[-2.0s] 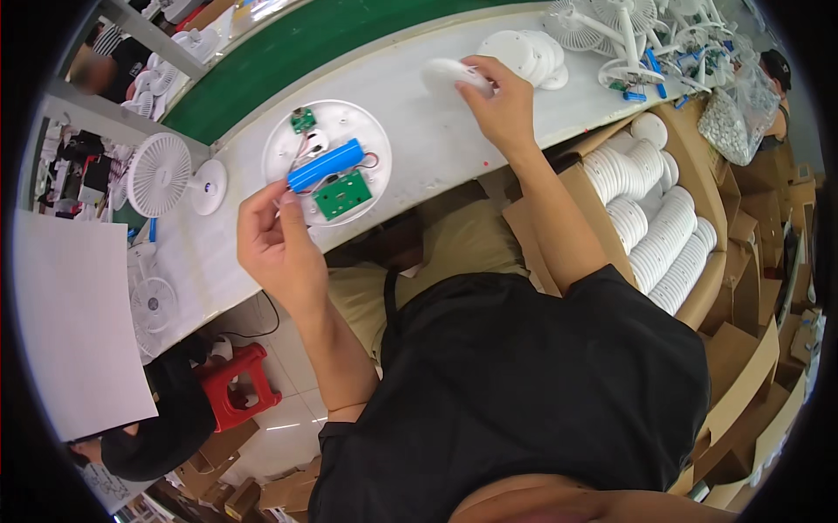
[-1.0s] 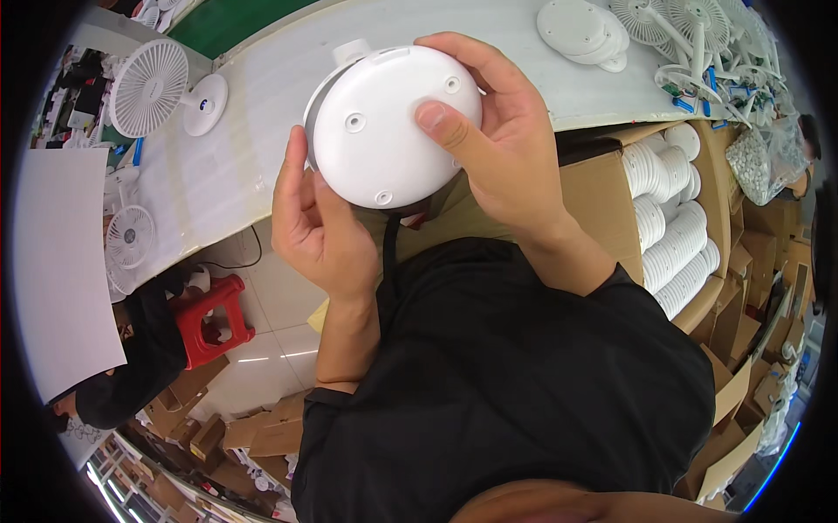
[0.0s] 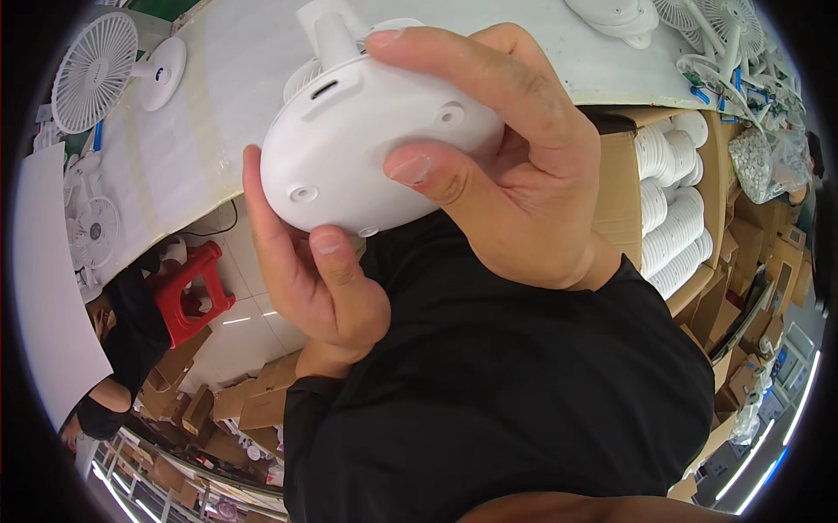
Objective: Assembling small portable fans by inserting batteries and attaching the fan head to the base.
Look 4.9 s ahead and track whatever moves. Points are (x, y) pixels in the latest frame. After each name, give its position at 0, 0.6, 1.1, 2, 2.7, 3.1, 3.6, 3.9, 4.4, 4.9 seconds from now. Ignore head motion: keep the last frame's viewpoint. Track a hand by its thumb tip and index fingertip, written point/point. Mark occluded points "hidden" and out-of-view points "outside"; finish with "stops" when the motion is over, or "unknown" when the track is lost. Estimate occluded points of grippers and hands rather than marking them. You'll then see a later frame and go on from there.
white portable fan: (347, 65) (386, 152) (403, 178) (391, 222) (400, 245) (416, 277) (389, 156) outside outside outside
round white base cover: (380, 146) (424, 221) (346, 314) (338, 362) (323, 386) (344, 433) (330, 334) (352, 16) outside outside
left hand: (319, 226)/(255, 152) (375, 264)/(320, 196) (157, 234)/(238, 202) (232, 350)/(315, 281) (204, 351)/(304, 308) (215, 373)/(303, 288) (216, 254)/(290, 237) (250, 60)/(279, 52) (266, 65)/(268, 68) (272, 69)/(274, 72)
right hand: (401, 171)/(384, 57) (431, 241)/(410, 161) (402, 266)/(352, 191) (346, 300)/(278, 190) (360, 336)/(272, 185) (378, 368)/(265, 196) (373, 306)/(278, 192) (389, 31)/outside outside outside

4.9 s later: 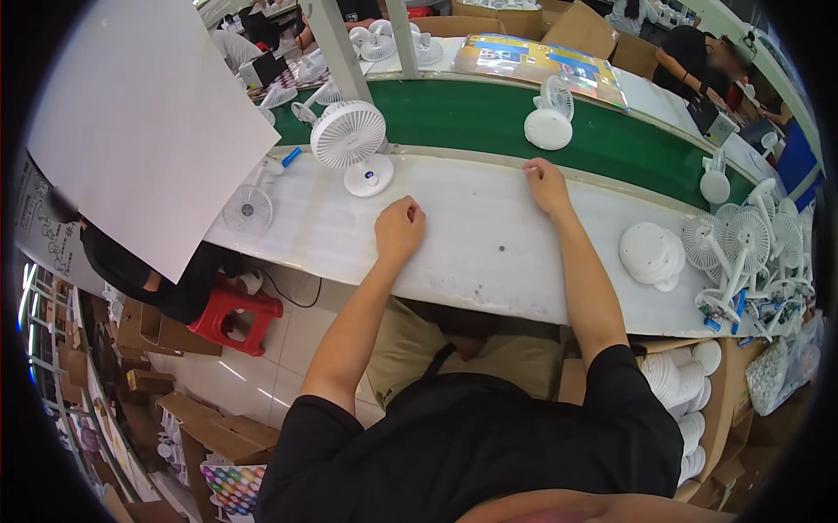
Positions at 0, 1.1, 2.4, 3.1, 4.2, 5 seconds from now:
white portable fan: hidden (368, 81) (399, 68) (430, 73) (545, 262) (483, 275)
blue cylindrical battery: hidden hidden hidden (425, 104) (519, 309) (511, 319)
left hand: (418, 217)/(417, 219) (422, 215)/(421, 218) (378, 91)/(360, 88) (405, 91)/(403, 89) (511, 240)/(512, 236) (476, 256)/(477, 238)
right hand: (533, 175)/(528, 171) (528, 176)/(525, 175) (531, 166)/(529, 167) (531, 169)/(530, 171) (552, 258)/(558, 230) (502, 233)/(496, 224)

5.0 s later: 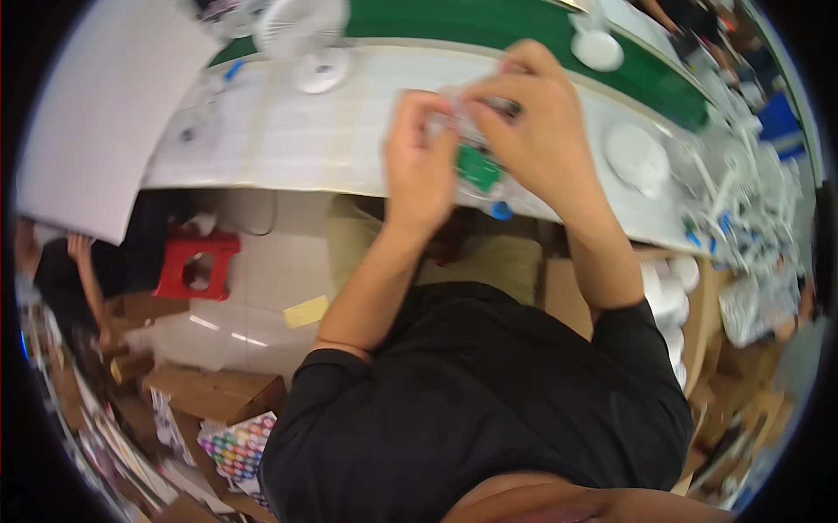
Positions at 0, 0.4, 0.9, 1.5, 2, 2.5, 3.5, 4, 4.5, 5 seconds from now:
white portable fan: (471, 141) (504, 138) (522, 141) (545, 121) (561, 120) (568, 136) (556, 108) (510, 104) (503, 116) (522, 124)
round white base cover: (632, 154) (632, 154) (632, 154) (632, 154) (632, 154) (632, 154) (632, 154) (598, 136) (564, 132) (548, 169)
blue cylindrical battery: (500, 211) (528, 190) (528, 194) (540, 179) (554, 169) (597, 120) (507, 106) (450, 102) (464, 117) (471, 133)
left hand: (454, 136)/(454, 115) (491, 115)/(495, 100) (499, 115)/(503, 102) (462, 120)/(470, 111) (463, 110)/(471, 100) (484, 130)/(493, 123) (485, 107)/(471, 107) (400, 103)/(409, 98) (425, 126)/(432, 105) (439, 142)/(429, 97)
right hand: (485, 109)/(478, 98) (516, 98)/(503, 89) (525, 103)/(515, 98) (572, 81)/(564, 72) (544, 188)/(551, 160) (586, 144)/(596, 133) (540, 123)/(537, 105) (604, 140)/(621, 138) (571, 150)/(591, 124) (581, 184)/(597, 139)

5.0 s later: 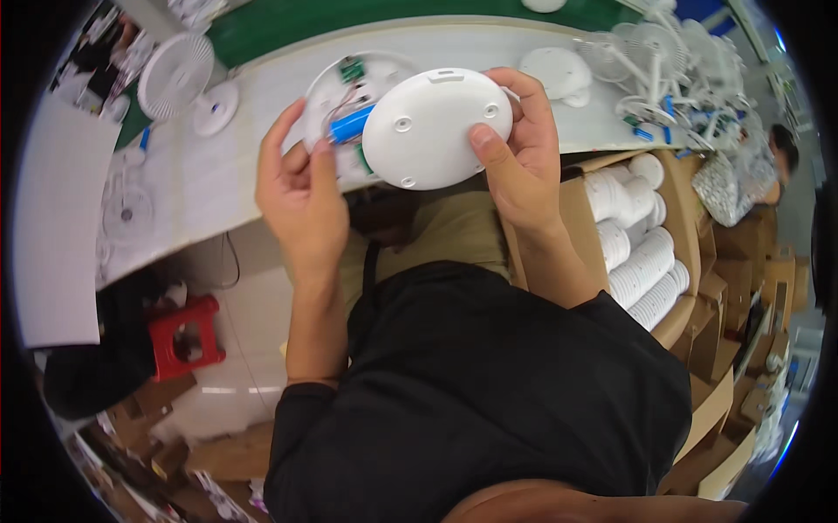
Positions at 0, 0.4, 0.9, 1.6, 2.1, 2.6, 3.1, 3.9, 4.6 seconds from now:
white portable fan: (348, 105) (346, 100) (374, 122) (364, 156) (315, 147) (369, 185) (373, 198) (408, 191) (412, 166)
round white base cover: (437, 129) (385, 136) (394, 163) (387, 215) (228, 270) (314, 285) (329, 296) (312, 292) (330, 296)
left hand: (320, 149)/(296, 109) (336, 171)/(307, 131) (371, 217)/(324, 171) (388, 252)/(354, 205) (178, 216)/(219, 198) (239, 265)/(290, 229) (255, 279)/(323, 255) (222, 228)/(307, 214) (243, 233)/(317, 207)
right hand: (478, 131)/(481, 76) (421, 122)/(417, 73) (430, 176)/(439, 105) (410, 226)/(395, 174) (336, 235)/(282, 184) (357, 279)/(293, 205) (358, 300)/(298, 216) (361, 312)/(306, 173) (369, 295)/(300, 177)

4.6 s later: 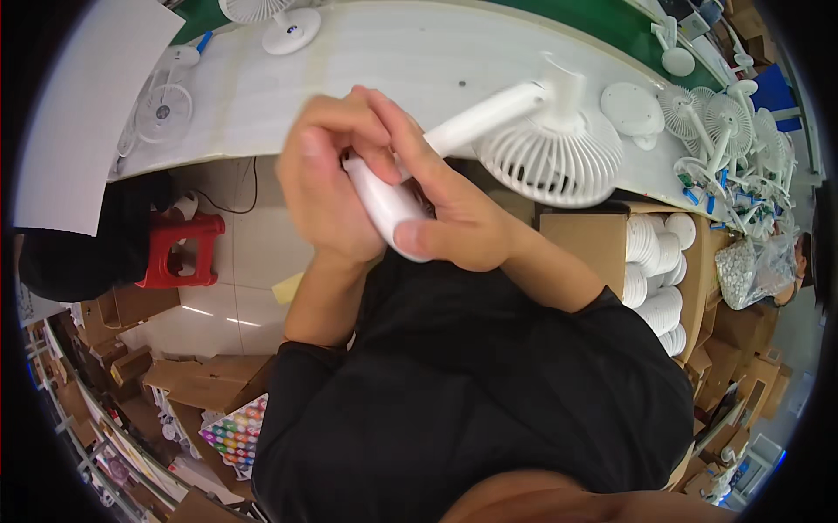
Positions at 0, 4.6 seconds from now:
white portable fan: (484, 131) outside
round white base cover: (382, 216) (605, 13)
right hand: (395, 245)/(366, 105) (809, 269)/(816, 260)

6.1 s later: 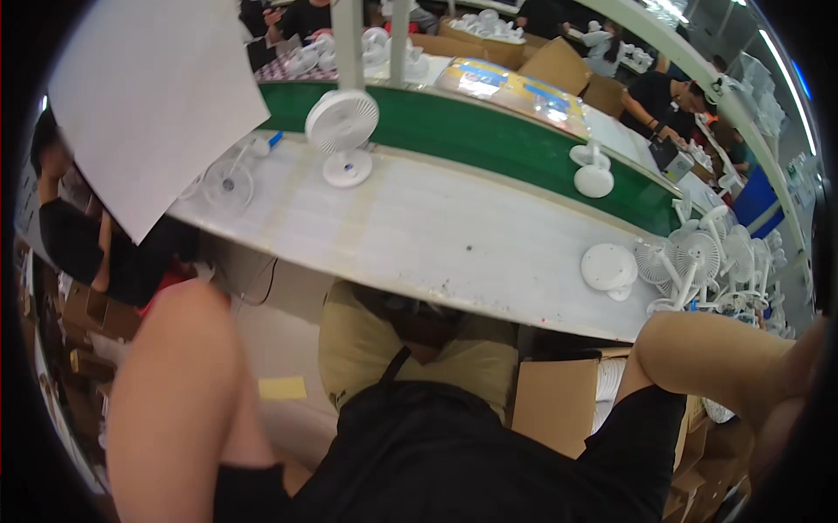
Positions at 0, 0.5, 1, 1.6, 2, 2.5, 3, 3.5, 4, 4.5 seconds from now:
white portable fan: (690, 277) (690, 277) (666, 281) (608, 236) (464, 266) (454, 278) (460, 280) (459, 259) (468, 254) (456, 252)
blue cylindrical battery: hidden hidden hidden (582, 291) (452, 335) (455, 351) (476, 345) (468, 347) (478, 262) (455, 261)

